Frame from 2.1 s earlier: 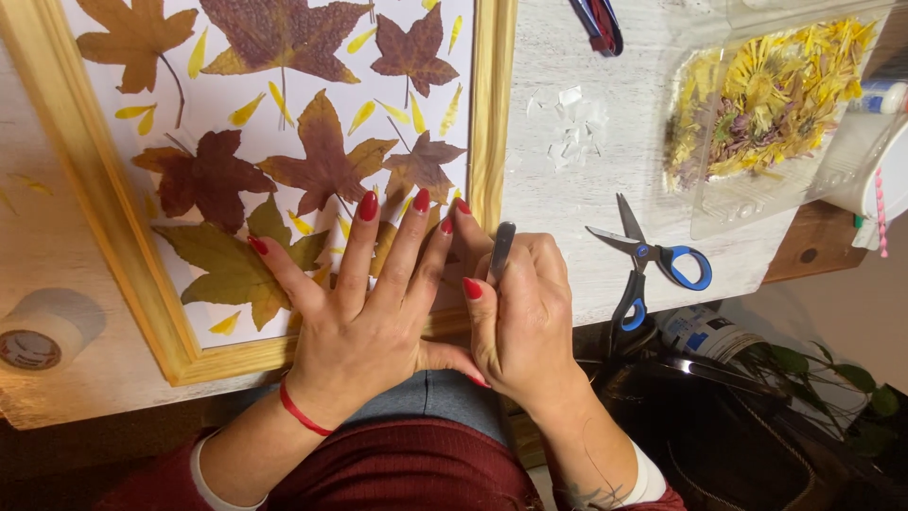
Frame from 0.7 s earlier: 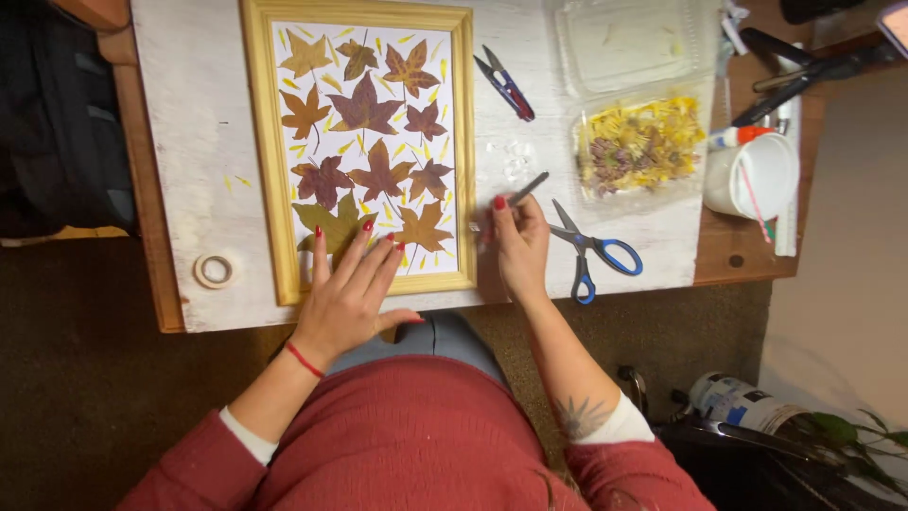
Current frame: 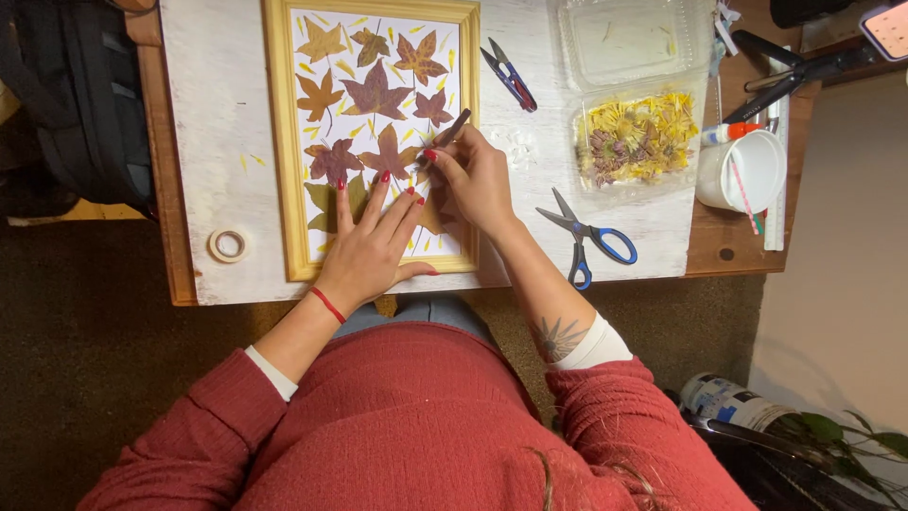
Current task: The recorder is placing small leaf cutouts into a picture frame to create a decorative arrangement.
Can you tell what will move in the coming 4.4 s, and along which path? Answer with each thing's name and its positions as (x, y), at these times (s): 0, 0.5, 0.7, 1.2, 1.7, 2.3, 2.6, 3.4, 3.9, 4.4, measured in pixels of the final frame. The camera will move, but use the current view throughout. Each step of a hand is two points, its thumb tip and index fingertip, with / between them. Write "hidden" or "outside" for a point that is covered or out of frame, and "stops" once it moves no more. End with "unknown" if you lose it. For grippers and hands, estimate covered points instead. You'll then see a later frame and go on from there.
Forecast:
metal tweezers: (448, 136) (437, 131) (435, 130) (438, 126) (499, 161) (517, 193) (518, 198) (523, 155) (517, 159) (519, 179)
roll of white tape: (228, 246) (228, 246) (228, 246) (228, 246) (230, 242) (233, 237) (226, 241) (372, 353) (372, 353) (380, 325)
small yellow petal: hidden hidden hidden hidden (472, 200) (490, 226) stops
left hand: (433, 272)/(415, 203) (431, 268)/(413, 202) (430, 270)/(413, 203) (407, 276)/(381, 215) (242, 259)/(230, 239) (239, 249)/(232, 230) (234, 250)/(224, 230) (370, 376)/(376, 338) (372, 376)/(371, 336) (386, 354)/(368, 290)
right hand: (435, 153)/(438, 142) (425, 153)/(430, 143) (424, 152)/(429, 143) (427, 148)/(431, 140) (489, 182)/(491, 176) (505, 209)/(509, 201) (506, 210)/(509, 201) (538, 169)/(541, 161) (530, 165)/(533, 164) (408, 319)/(402, 297)

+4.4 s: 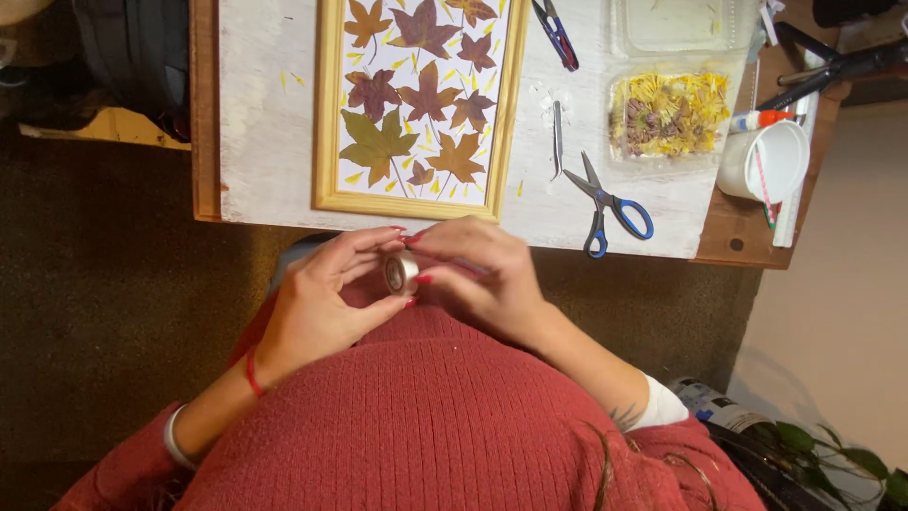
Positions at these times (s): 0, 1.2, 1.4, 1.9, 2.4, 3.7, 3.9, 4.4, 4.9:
roll of white tape: (402, 273) (419, 261) (423, 254) (430, 221) (451, 228) (457, 270) (460, 272) (455, 274) (452, 279)
blue and black scissors: (602, 197) (602, 197) (602, 197) (602, 197) (598, 202) (617, 249) (555, 279) (534, 272) (518, 266)
left hand: (405, 300)/(395, 233) (423, 285)/(416, 245) (423, 278)/(419, 239) (432, 250)/(431, 207) (448, 255)/(458, 202) (444, 291)/(461, 257) stops
right hand: (432, 268)/(430, 244) (427, 271)/(449, 259) (433, 265)/(452, 254) (456, 232)/(461, 219) (581, 211)/(598, 193) (601, 303)/(628, 240) (586, 322)/(580, 260) (565, 321)/(553, 258) (556, 315)/(541, 250)

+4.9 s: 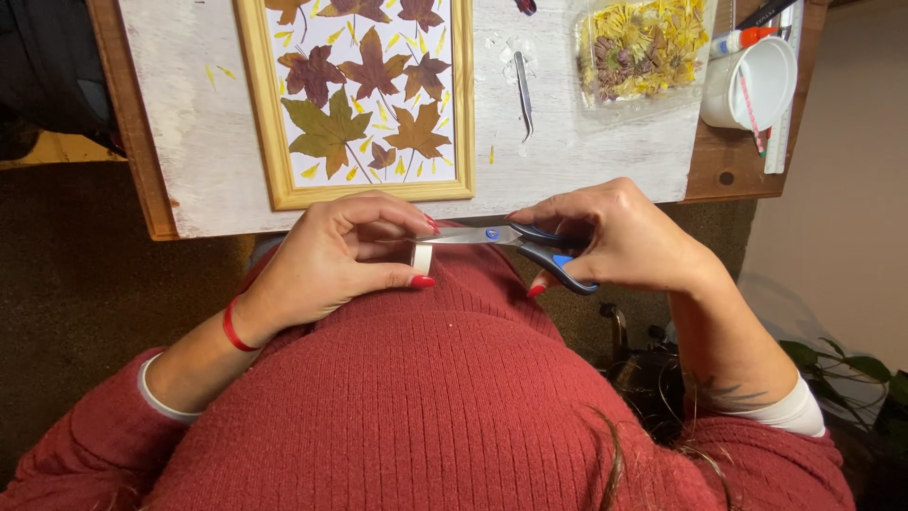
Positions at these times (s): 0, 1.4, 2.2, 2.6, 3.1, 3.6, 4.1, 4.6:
roll of white tape: (421, 258) (418, 250) (334, 196) (200, 169) (206, 150) (186, 162) stops
blue and black scissors: (495, 234) (498, 228) (589, 172) (590, 166) (600, 149) (584, 152) stops
left hand: (416, 278)/(430, 236) (411, 276)/(426, 212) (328, 221)/(317, 136) (226, 178)/(188, 131) (227, 149)/(209, 116) (338, 150)/(349, 110) (382, 171)/(391, 140) (373, 168)/(386, 134)
right hand: (542, 280)/(518, 213) (541, 282)/(518, 214) (579, 233)/(596, 176) (581, 208)/(613, 171) (588, 193)/(617, 158) (454, 164)/(443, 149) (424, 161)/(408, 149) (422, 161)/(405, 152)

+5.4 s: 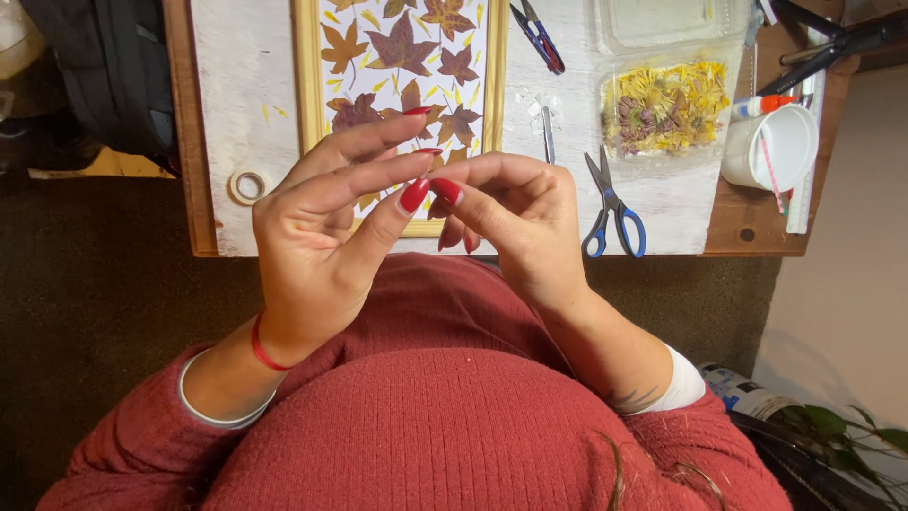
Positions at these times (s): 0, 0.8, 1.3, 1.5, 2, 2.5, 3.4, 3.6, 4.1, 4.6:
metal tweezers: (548, 138) (548, 138) (548, 138) (548, 138) (548, 138) (548, 138) (549, 134) (569, 123) (604, 112) (581, 124)
tiny piece of tape: (430, 175) (420, 168) (419, 168) (418, 168) (441, 154) hidden hidden hidden hidden (475, 115)
left hand: (415, 198)/(422, 168) (402, 185)/(415, 155) (403, 185)/(417, 151) (403, 185)/(416, 152) (363, 174)/(397, 150) (329, 148)/(401, 134) (335, 126)/(414, 132) (330, 121)/(411, 133) (361, 130)/(439, 132) (374, 148)/(447, 132)
right hand: (452, 190)/(435, 183) (445, 183)/(431, 172) (446, 177)/(431, 171) (444, 182)/(429, 173) (469, 168)/(457, 162) (590, 155)/(589, 151) (547, 152)/(558, 152) (566, 146)/(574, 144) (572, 127)/(572, 114) (509, 141)/(523, 120)

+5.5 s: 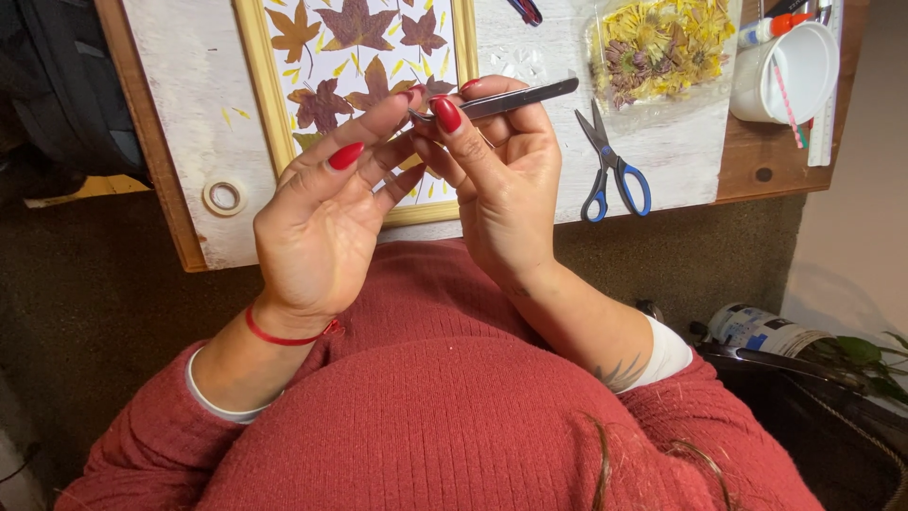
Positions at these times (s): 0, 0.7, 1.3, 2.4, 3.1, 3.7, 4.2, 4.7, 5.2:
metal tweezers: (499, 102) (482, 104) (483, 98) (472, 93) (465, 94) (463, 52) (372, 2) outside outside
left hand: (335, 157)/(394, 114) (365, 164)/(401, 110) (358, 156)/(395, 99) (353, 157)/(390, 104) (362, 157)/(393, 102) (288, 155)/(285, 114) (373, 184)/(376, 160) (417, 189)/(400, 142) (425, 197)/(400, 141)
right hand: (453, 115)/(470, 89) (450, 114)/(467, 98) (449, 112)/(465, 94) (443, 105)/(456, 88) (444, 106)/(458, 92) (467, 84)/(490, 58) (430, 100)/(435, 77) (416, 92)/(424, 77) (412, 94)/(421, 75)

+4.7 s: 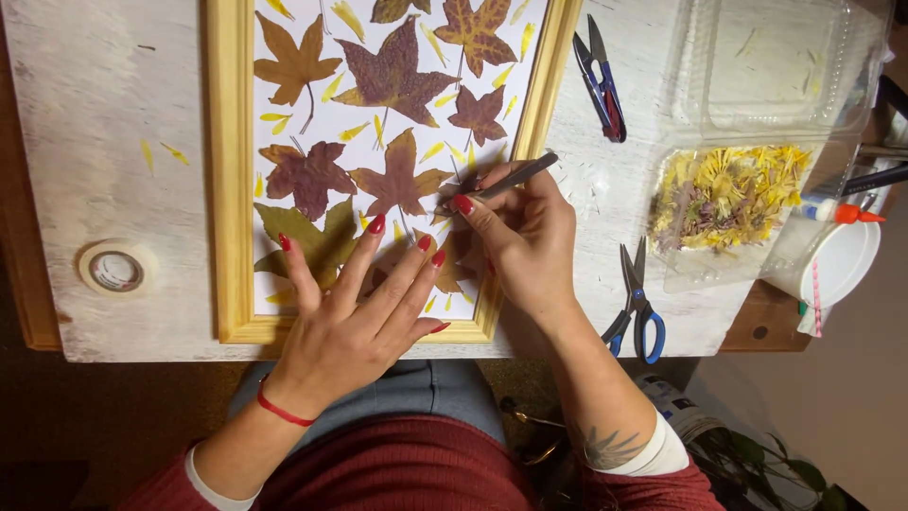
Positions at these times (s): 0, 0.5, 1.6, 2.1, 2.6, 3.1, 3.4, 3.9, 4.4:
metal tweezers: (499, 185) (496, 186) (499, 186) (495, 191) (500, 202) (494, 204) (501, 200) (662, 273) (589, 284)
left hand: (439, 322)/(431, 261) (448, 337)/(431, 257) (450, 348)/(433, 255) (452, 352)/(430, 256) (450, 351)/(432, 258) (451, 350)/(434, 257) (452, 354)/(437, 263) (463, 376)/(455, 313) (496, 373)/(507, 325)
right hand: (468, 202)/(483, 187) (464, 205)/(482, 186) (462, 201)/(480, 186) (462, 205)/(479, 188) (466, 209)/(487, 195) (462, 209)/(481, 197) (467, 210)/(488, 196) (629, 268)/(650, 260) (558, 291)/(575, 277)

